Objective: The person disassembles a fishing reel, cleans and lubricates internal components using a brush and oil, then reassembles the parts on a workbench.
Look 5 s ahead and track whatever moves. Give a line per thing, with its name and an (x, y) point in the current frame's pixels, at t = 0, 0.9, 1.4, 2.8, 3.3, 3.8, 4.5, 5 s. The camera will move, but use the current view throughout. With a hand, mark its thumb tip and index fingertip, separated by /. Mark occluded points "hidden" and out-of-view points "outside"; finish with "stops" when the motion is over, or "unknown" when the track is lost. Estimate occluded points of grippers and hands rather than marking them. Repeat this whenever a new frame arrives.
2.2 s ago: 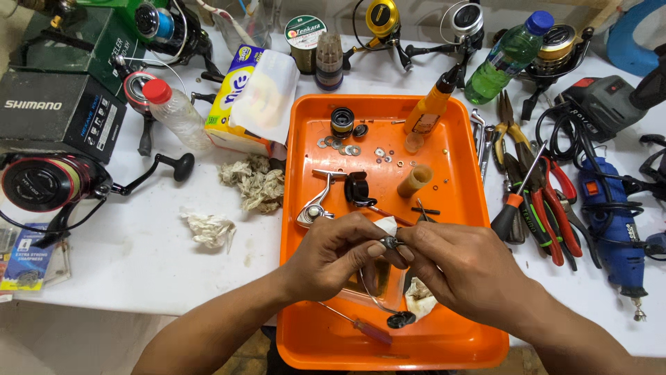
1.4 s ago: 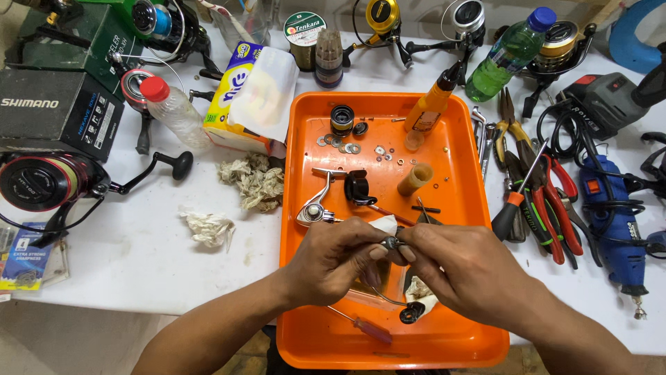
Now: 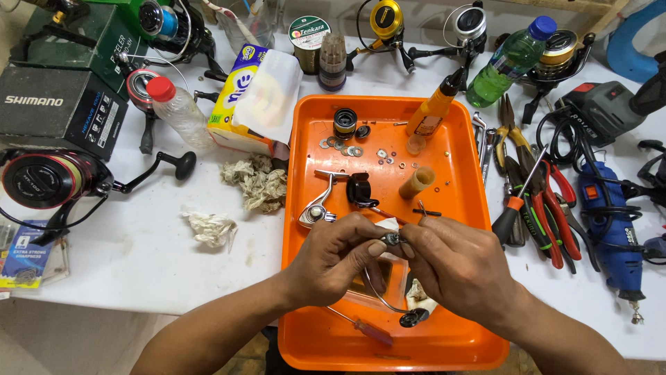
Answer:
fishing reel bail wire with black end brackets: (377, 270) (372, 274) (368, 277) (382, 271) (389, 262) (387, 249) stops
left hand: (381, 247)/(393, 245) (382, 240)/(394, 247) (385, 245)/(396, 254) (382, 253)/(395, 241) (382, 253)/(392, 235) (381, 252)/(381, 233) (379, 253)/(379, 235) (372, 259)/(378, 242)
right hand: (409, 242)/(405, 233) (412, 241)/(409, 236) (408, 258)/(405, 249) (407, 248)/(406, 236) (409, 251)/(402, 239) (405, 246)/(397, 226) (402, 247)/(398, 231) (412, 263)/(393, 224)

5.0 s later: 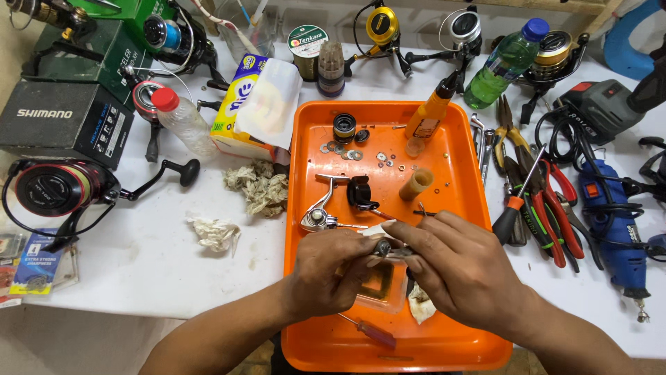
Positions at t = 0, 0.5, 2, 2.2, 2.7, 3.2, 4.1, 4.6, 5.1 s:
fishing reel bail wire with black end brackets: (383, 252) (382, 257) (371, 276) (369, 280) (375, 271) (368, 274) (364, 281) stops
left hand: (370, 259)/(376, 243) (363, 259)/(374, 246) (365, 252)/(384, 245) (363, 250)/(385, 245) (363, 255)/(379, 246) (370, 244)/(381, 239) (378, 249)/(388, 248) (382, 250)/(391, 254) (382, 249)/(391, 254)
right hand: (409, 262)/(391, 224) (403, 265)/(383, 224) (402, 268)/(381, 225) (401, 264)/(381, 225) (405, 268)/(381, 225) (398, 260)/(380, 216) (408, 267)/(383, 233) stops

